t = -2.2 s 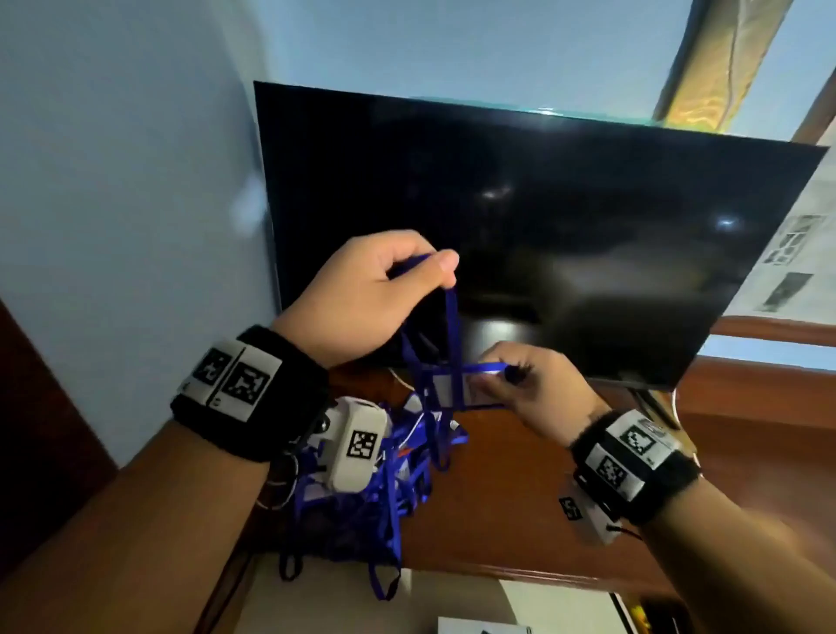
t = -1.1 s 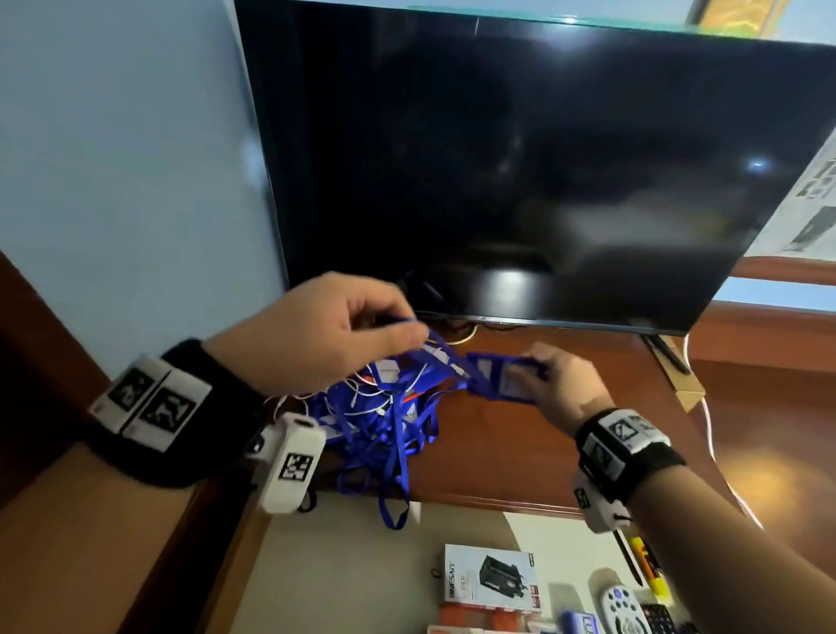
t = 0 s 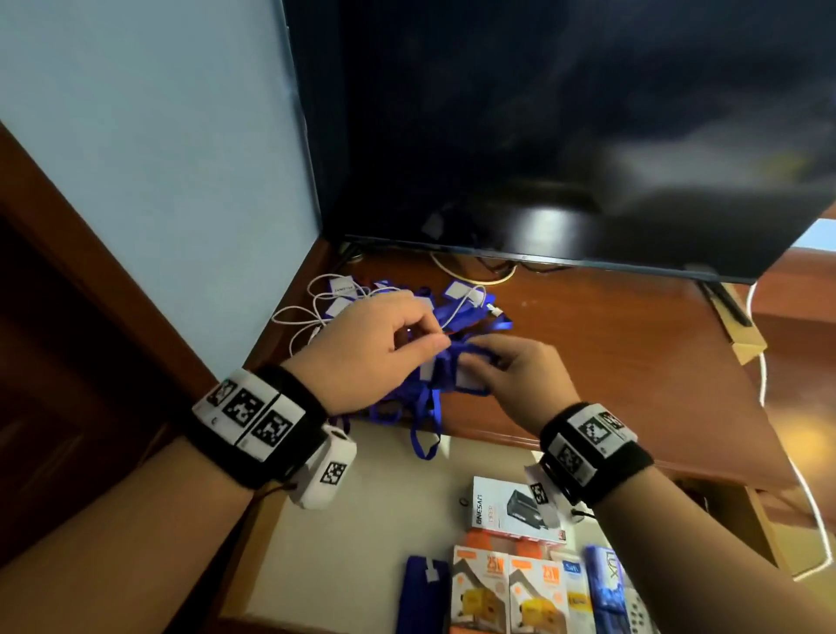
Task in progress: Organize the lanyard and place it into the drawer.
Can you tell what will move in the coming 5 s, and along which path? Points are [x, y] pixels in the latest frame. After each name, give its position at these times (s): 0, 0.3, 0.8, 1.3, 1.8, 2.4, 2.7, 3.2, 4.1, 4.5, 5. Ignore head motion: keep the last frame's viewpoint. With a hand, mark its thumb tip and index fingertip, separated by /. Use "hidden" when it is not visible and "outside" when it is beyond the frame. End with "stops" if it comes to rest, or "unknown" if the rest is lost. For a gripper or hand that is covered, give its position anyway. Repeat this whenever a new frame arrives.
blue badge holder with lanyard: [456, 370] [416, 431] [425, 434] [405, 458] [371, 468] [379, 548] [383, 587] [369, 593] [374, 591] [370, 598] [381, 586]
left hand: [444, 338]/[438, 346] [418, 389]/[413, 393] [389, 442]/[409, 415] [384, 434]/[398, 431] [371, 474]/[371, 468] [423, 596]/[384, 572] [372, 588]/[387, 519] [361, 557]/[362, 538] [348, 583]/[320, 566] [342, 586]/[329, 578] [347, 545]/[338, 553]
right hand: [464, 357]/[463, 348] [435, 423]/[425, 415] [444, 432]/[436, 437] [413, 467]/[410, 487] [423, 482]/[426, 465] [441, 469]/[445, 448] [452, 446]/[452, 438] [445, 395]/[447, 391] [379, 542]/[378, 539] [383, 559]/[383, 546] [387, 551]/[380, 544]

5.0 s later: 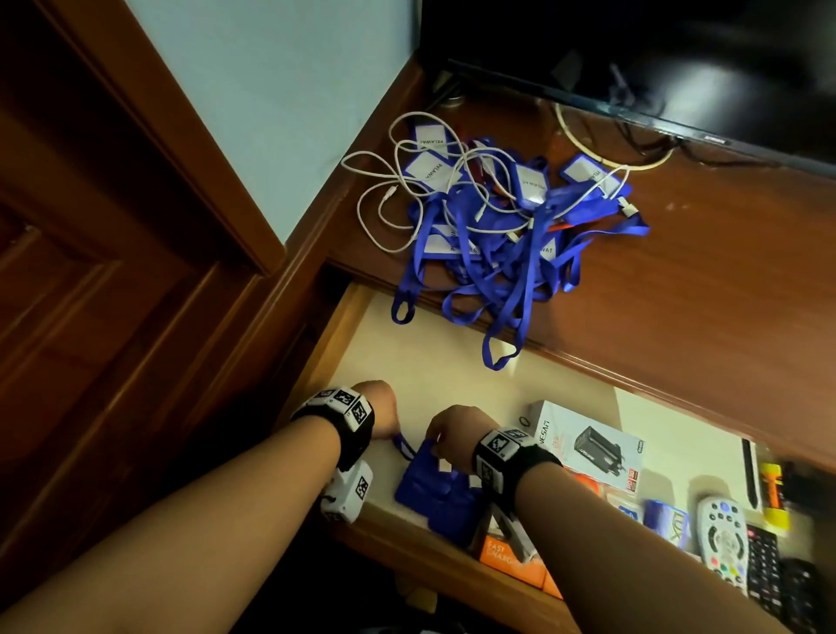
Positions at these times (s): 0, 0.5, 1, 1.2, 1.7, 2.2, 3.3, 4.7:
blue badge holder with lanyard: [425, 481] [410, 472] [417, 484] [413, 488] [415, 483] stops
blue badge holder with lanyard: [583, 201] [583, 201] [583, 201] [583, 201] [583, 201] [579, 201] outside outside
left hand: [394, 431]/[384, 435] [411, 464]/[402, 461] [392, 461]/[398, 476] [388, 460]/[380, 461] [411, 444]/[409, 430] [411, 391]/[403, 378] [650, 193]/[632, 113] [744, 143]/[656, 208]
right hand: [435, 449]/[428, 440] [430, 436]/[427, 429] [439, 444]/[423, 437] [433, 444]/[416, 436] [512, 308]/[508, 312] [579, 224]/[580, 220] outside outside

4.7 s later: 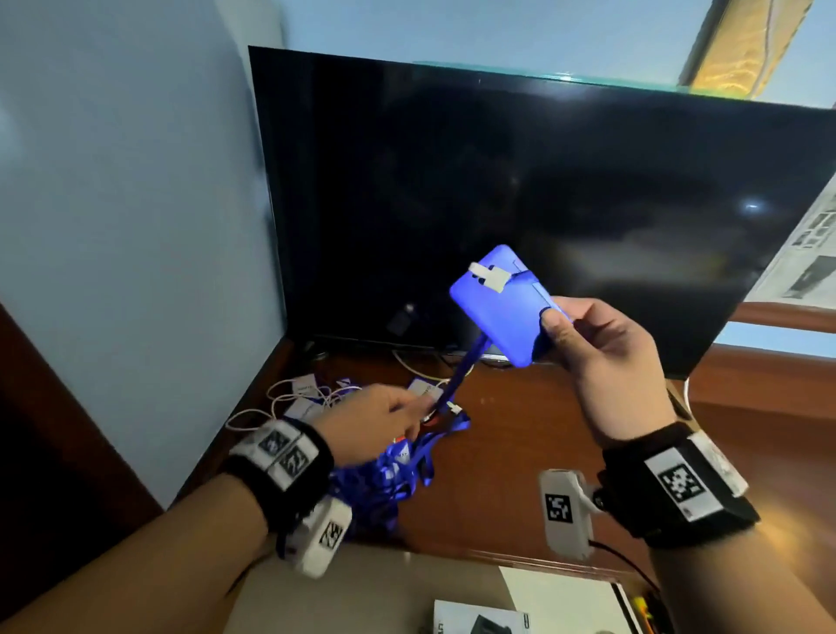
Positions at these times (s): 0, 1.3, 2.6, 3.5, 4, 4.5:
blue badge holder with lanyard: [509, 305] [367, 587] outside outside stops
blue PELAWAT badge holder with lanyard: [381, 408] [381, 408] [381, 408] [381, 408] [382, 404] [405, 340]
left hand: [435, 400]/[410, 437] [383, 497]/[361, 501] outside outside [299, 580]/[291, 593] [327, 475]/[324, 463]
right hand: [549, 316]/[538, 312] [392, 562]/[395, 565] [404, 627]/[405, 621] [380, 472]/[376, 467] [372, 421]/[398, 419] [388, 361]/[412, 344]

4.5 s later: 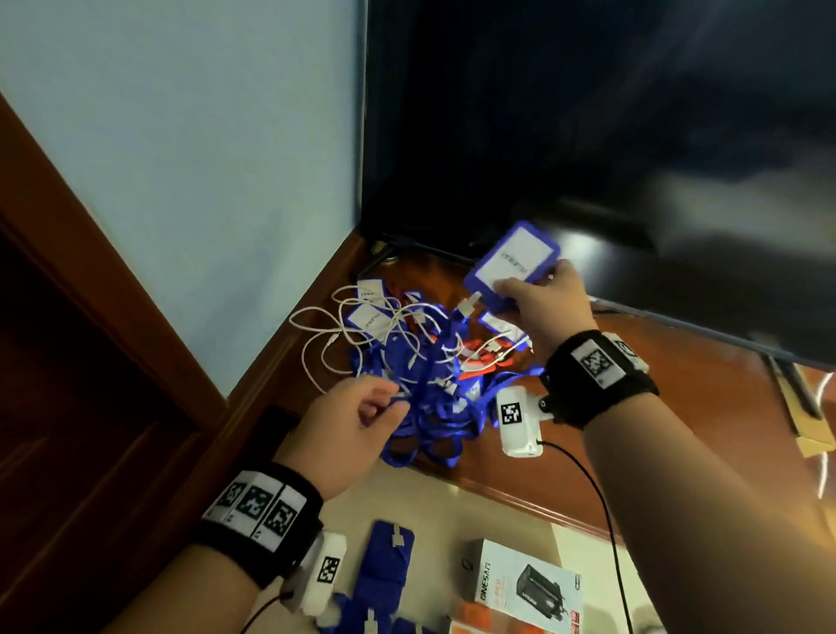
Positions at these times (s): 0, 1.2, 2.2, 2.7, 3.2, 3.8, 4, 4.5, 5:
blue PELAWAT badge holder with lanyard: [513, 263] [707, 322] [604, 418] [531, 455] [518, 489] [452, 583] [452, 583] [449, 605] [441, 608]
left hand: [405, 406]/[401, 390] [541, 333]/[508, 361] [530, 417]/[496, 440] [473, 408]/[494, 410] [454, 433]/[483, 419] [445, 545]/[433, 551] [447, 548]/[437, 554] [438, 572]/[417, 561] [417, 581]/[440, 538]
right hand: [492, 286]/[523, 270] [737, 360]/[757, 363] [579, 407]/[604, 423] [533, 459]/[538, 439] [505, 485]/[502, 467] [509, 546]/[518, 532] [525, 554]/[530, 536] [530, 545]/[534, 525] [516, 539]/[518, 516]

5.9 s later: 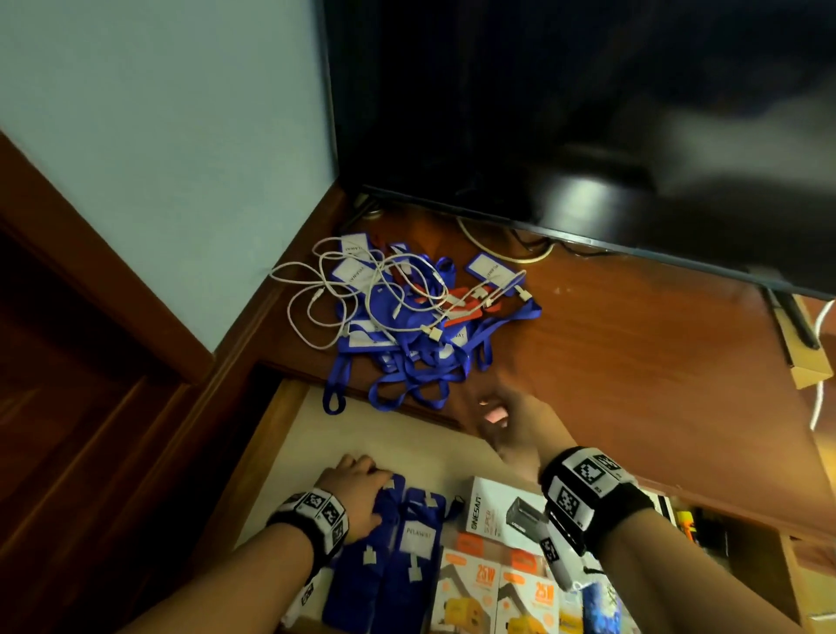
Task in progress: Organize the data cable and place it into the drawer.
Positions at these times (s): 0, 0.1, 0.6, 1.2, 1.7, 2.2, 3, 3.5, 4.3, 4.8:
blue badge holder with lanyard: [384, 510] [383, 505] [374, 494] stops
white data cable: [380, 288] [380, 288] [376, 286] [371, 190] outside outside [686, 9] [716, 88] outside outside
left hand: [381, 512]/[392, 465] [386, 501]/[394, 450] [331, 428]/[331, 392] [378, 274]/[349, 199] outside [598, 60]/[613, 24] [572, 114]/[556, 182] outside/[649, 123] [662, 116]/[566, 228] outside
right hand: [477, 420]/[476, 404] [465, 398]/[459, 386] [428, 329]/[428, 309] [446, 160]/[451, 163] outside/[667, 48] outside/[710, 72] outside [651, 112]/[616, 174] unknown

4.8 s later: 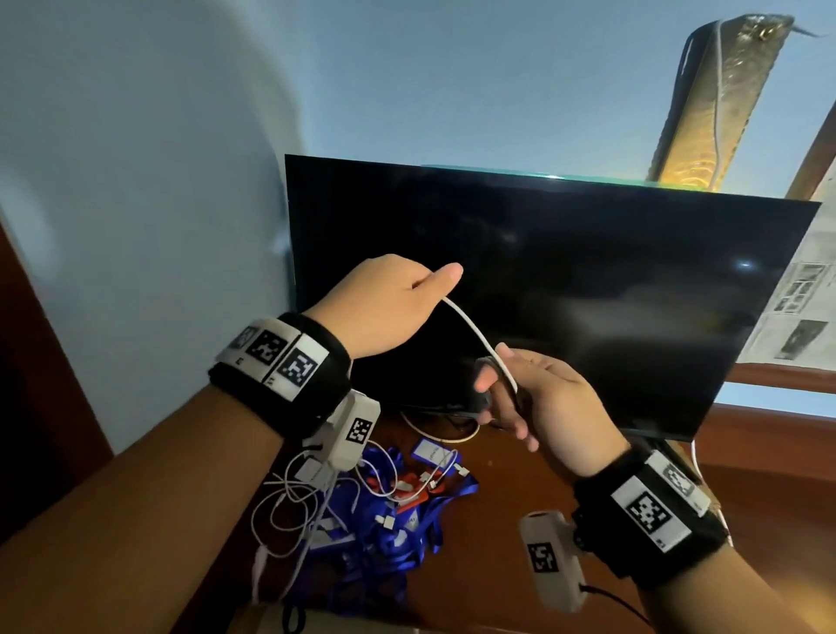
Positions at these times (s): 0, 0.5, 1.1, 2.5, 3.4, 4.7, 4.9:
white data cable: [477, 333] [504, 351] [417, 449] [409, 471] [383, 510] stops
left hand: [458, 264]/[408, 314] [461, 419]/[428, 470] [395, 377]/[357, 425] [401, 454]/[395, 477] [375, 470]/[374, 496] [359, 490]/[366, 470] [360, 487]/[362, 461]
right hand: [504, 345]/[478, 387] [555, 278]/[535, 304] [437, 423]/[441, 478] [420, 439]/[411, 478] [401, 460]/[405, 502] [413, 476]/[389, 482] [403, 480]/[388, 506]

